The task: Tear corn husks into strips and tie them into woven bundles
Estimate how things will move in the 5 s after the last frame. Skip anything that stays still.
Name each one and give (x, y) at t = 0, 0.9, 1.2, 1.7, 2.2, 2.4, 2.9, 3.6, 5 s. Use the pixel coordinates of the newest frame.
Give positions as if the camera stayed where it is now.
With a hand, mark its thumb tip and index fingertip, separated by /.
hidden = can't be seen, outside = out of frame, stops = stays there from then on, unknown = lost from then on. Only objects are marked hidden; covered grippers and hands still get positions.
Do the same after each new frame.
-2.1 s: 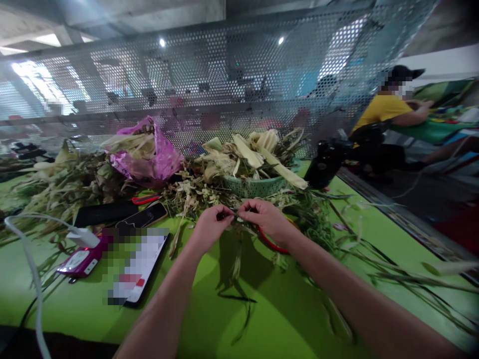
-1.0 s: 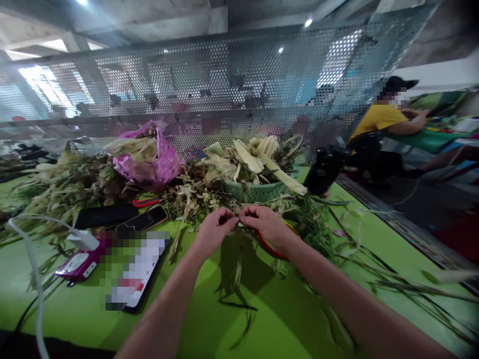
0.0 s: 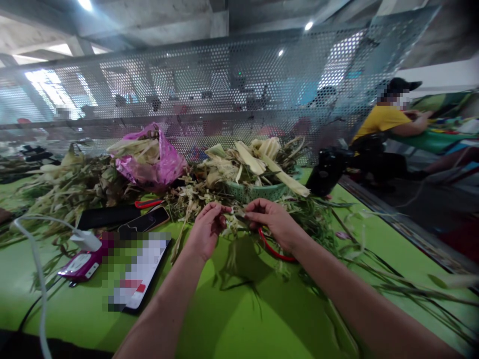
knotted corn husk bundle: (235, 217) (230, 213) (236, 212) (233, 212) (235, 212) (234, 213) (225, 211) stops
large scissors with red and yellow handles: (264, 240) (264, 240) (264, 240) (264, 240) (264, 240) (264, 240) (264, 240) (267, 231) (251, 225)
left hand: (223, 205)/(220, 209) (220, 203)/(221, 204) (241, 215)/(235, 208) (236, 217)/(235, 215) (233, 209)/(231, 210) (231, 208)/(228, 209) (225, 207)/(223, 207) (218, 202)/(217, 204) (228, 210)/(228, 210)

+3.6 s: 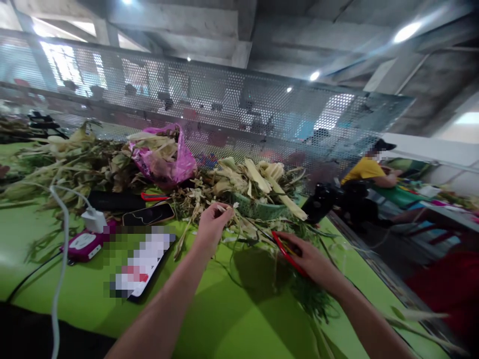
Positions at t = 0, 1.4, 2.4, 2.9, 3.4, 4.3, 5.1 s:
knotted corn husk bundle: (234, 213) (233, 217) (237, 216) (250, 223) (255, 225) stops
large scissors with red and yellow handles: (278, 242) (263, 235) (272, 245) (285, 248) stops
left hand: (234, 209)/(231, 211) (241, 218)/(240, 218) (239, 216)/(238, 212) (248, 220)/(245, 223) (249, 221)/(245, 223) (259, 230)/(255, 229) (256, 228)/(259, 232)
right hand: (280, 251)/(274, 233) (264, 245)/(267, 226) (276, 242)/(269, 236) (251, 226)/(253, 226) (260, 224)/(261, 221) (258, 226)/(258, 226) (256, 230)/(257, 233)

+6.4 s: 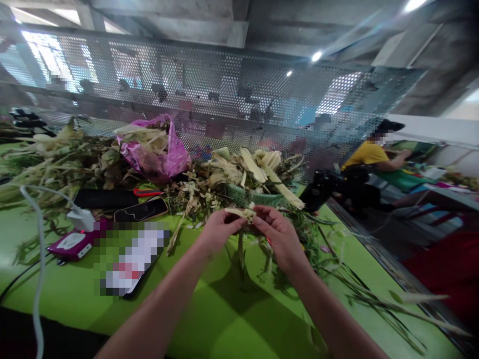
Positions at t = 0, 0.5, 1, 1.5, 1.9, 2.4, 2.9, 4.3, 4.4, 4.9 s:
knotted corn husk bundle: (246, 215) (236, 210) (247, 216) (227, 209) (226, 208) (226, 205) (226, 205) (218, 206) (215, 204) (227, 210)
large scissors with red and yellow handles: (270, 242) (270, 242) (270, 242) (269, 237) (269, 237) (278, 223) hidden (275, 224) (278, 224) (247, 222)
left hand: (251, 220)/(249, 217) (237, 209)/(231, 208) (252, 222)/(247, 219) (232, 207)/(231, 209) (231, 206)/(229, 209) (230, 205)/(228, 206) (233, 207)/(229, 206) (230, 204)/(220, 204) (226, 200)/(215, 202) (235, 208)/(222, 207)
right hand: (255, 217)/(254, 212) (235, 230)/(240, 235) (256, 218)/(257, 220) (278, 234)/(275, 229) (281, 246)/(271, 232) (283, 231)/(277, 213) unknown

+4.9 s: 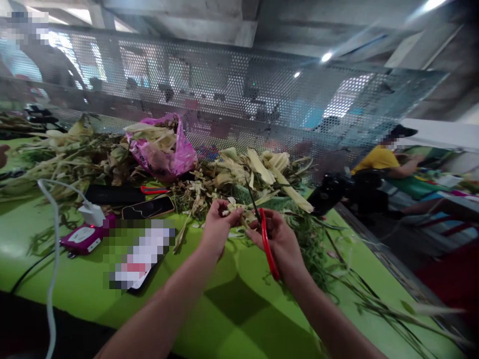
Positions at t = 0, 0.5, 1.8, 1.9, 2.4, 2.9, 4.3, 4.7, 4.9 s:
knotted corn husk bundle: (235, 210) (253, 222) (239, 211) (240, 211) (236, 209) (236, 209) (252, 218) (264, 222) (265, 226)
large scissors with red and yellow handles: (263, 223) (283, 219) (286, 243) (285, 244) (279, 246) (277, 245) (280, 266) stops
left hand: (244, 208)/(230, 207) (254, 229)/(251, 217) (245, 213)/(237, 209) (245, 213)/(237, 209) (249, 217)/(239, 211) (249, 220)/(242, 213) (245, 207)/(242, 211) (240, 206)/(238, 202) (268, 235)/(265, 234)
right hand: (246, 230)/(256, 213) (264, 224)/(270, 210) (276, 258)/(273, 237) (275, 261)/(270, 241) (271, 258)/(267, 250) (273, 262)/(271, 259) (257, 220)/(258, 217) (274, 225)/(271, 219) (271, 231)/(267, 219)

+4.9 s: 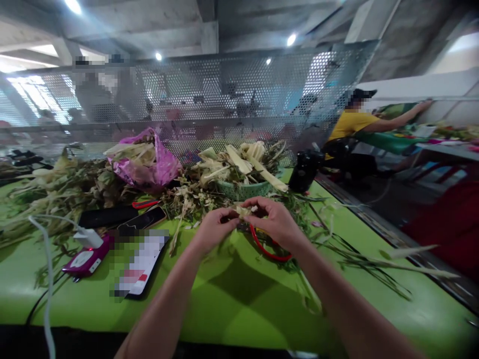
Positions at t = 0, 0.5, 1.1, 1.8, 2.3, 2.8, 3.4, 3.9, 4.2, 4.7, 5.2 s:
knotted corn husk bundle: (241, 212) (241, 217) (234, 228) (238, 235) (237, 232) (232, 233) (231, 236) (233, 234) (234, 236) stops
left hand: (244, 220)/(243, 219) (250, 226)/(246, 218) (236, 238)/(233, 233) (243, 247)/(242, 239) (234, 240)/(229, 228) (230, 238)/(224, 229) (232, 237)/(226, 227) (236, 241)/(231, 231) (240, 246)/(235, 235) (237, 243)/(232, 233) (242, 250)/(236, 232)
right hand: (245, 215)/(243, 206) (251, 222)/(251, 222) (246, 236)/(246, 222) (246, 235)/(250, 234) (248, 234)/(249, 229) (235, 249)/(238, 248) (236, 246)/(236, 247) (238, 244)/(240, 247) (240, 243)/(241, 242) (242, 247)/(243, 239) (244, 243)/(245, 235)

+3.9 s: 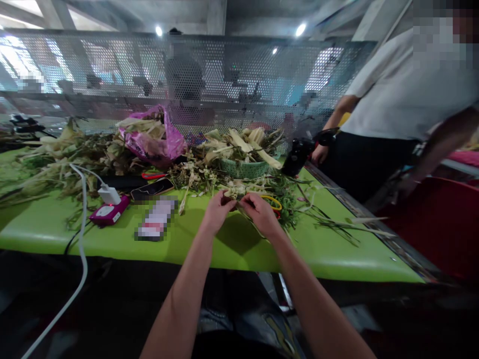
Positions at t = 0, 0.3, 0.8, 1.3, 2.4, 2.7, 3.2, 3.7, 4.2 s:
right hand: (240, 202)/(241, 206) (243, 201)/(243, 202) (245, 203)/(245, 199) (246, 201)/(246, 197) (247, 198)/(248, 203) (244, 201)/(244, 198) (244, 200)/(243, 205) stops

